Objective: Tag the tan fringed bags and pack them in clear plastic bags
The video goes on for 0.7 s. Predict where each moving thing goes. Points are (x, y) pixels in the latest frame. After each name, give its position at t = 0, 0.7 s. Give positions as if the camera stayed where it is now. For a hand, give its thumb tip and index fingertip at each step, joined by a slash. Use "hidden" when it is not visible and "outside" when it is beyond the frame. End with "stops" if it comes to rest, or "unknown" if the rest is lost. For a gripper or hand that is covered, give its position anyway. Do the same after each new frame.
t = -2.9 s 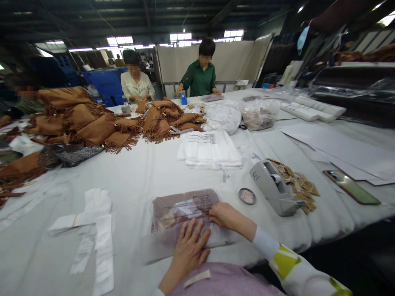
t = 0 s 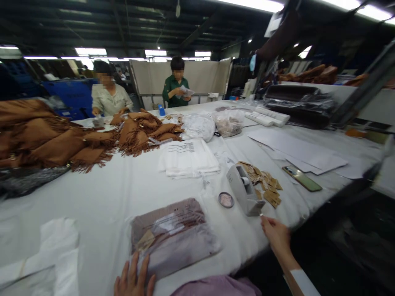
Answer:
strip of clear tape: (262, 215) (133, 253)
right hand: (264, 216)/(263, 221) (138, 251)/(139, 254)

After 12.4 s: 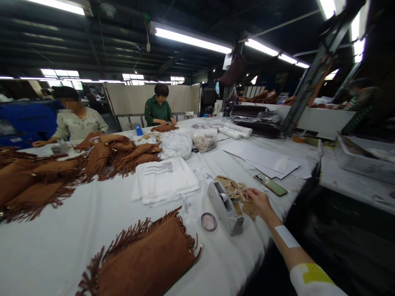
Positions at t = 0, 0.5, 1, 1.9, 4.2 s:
tan fringed bag: hidden (143, 239) (141, 252) (138, 263) (137, 254)
brown paper hang tag with string: (248, 206) hidden hidden hidden outside

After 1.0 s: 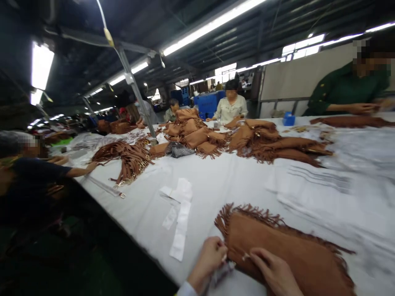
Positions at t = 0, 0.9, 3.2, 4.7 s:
brown paper hang tag with string: hidden hidden (242, 265) (228, 242)
left hand: (229, 247)/(226, 251) (226, 246)/(226, 256) (220, 232)/(220, 242) (226, 240)/(222, 224)

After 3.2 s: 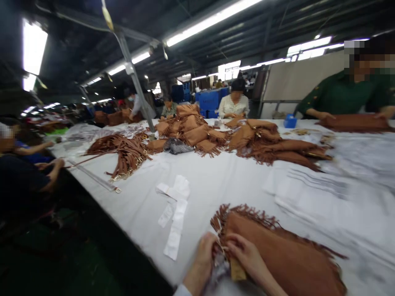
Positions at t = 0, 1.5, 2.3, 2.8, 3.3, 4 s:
tan fringed bag: (281, 257) (281, 267) (281, 265) (273, 261) (271, 265) (275, 265)
brown paper hang tag with string: (238, 269) (224, 245) (209, 237) (194, 249) hidden hidden
left hand: (217, 234)/(216, 243) (223, 243)/(219, 225) (208, 230)/(204, 221) (191, 239)/(197, 232) (202, 253)/(202, 253) (207, 240)/(206, 246)
right hand: (229, 245)/(224, 243) (227, 244)/(227, 239) (230, 234)/(231, 244) (277, 264)/(274, 261) outside outside

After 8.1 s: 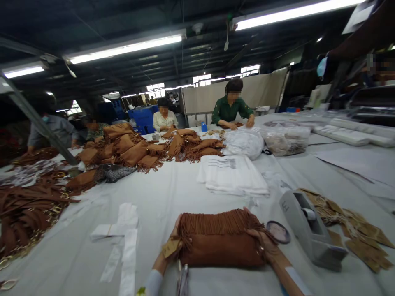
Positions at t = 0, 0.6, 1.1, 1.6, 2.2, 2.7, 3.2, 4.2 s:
tan fringed bag: (219, 240) (215, 237) (213, 238) (217, 240) (216, 236) (214, 234) (212, 236) (212, 249)
brown paper hang tag with string: (170, 247) (193, 240) (198, 239) (201, 238) (198, 234) (203, 234) (202, 238) (194, 250)
left hand: (191, 238)/(188, 216) (194, 238)/(195, 220) (191, 250)/(203, 227) (194, 243)/(202, 225) (198, 242)/(203, 226) (188, 245)/(196, 221) unknown
right hand: (248, 224)/(241, 219) (222, 235)/(223, 222) (234, 244)/(226, 233) (255, 237)/(255, 242) (220, 245)/(216, 235) (205, 228)/(202, 225) (216, 261)/(209, 243) (214, 265)/(212, 271)

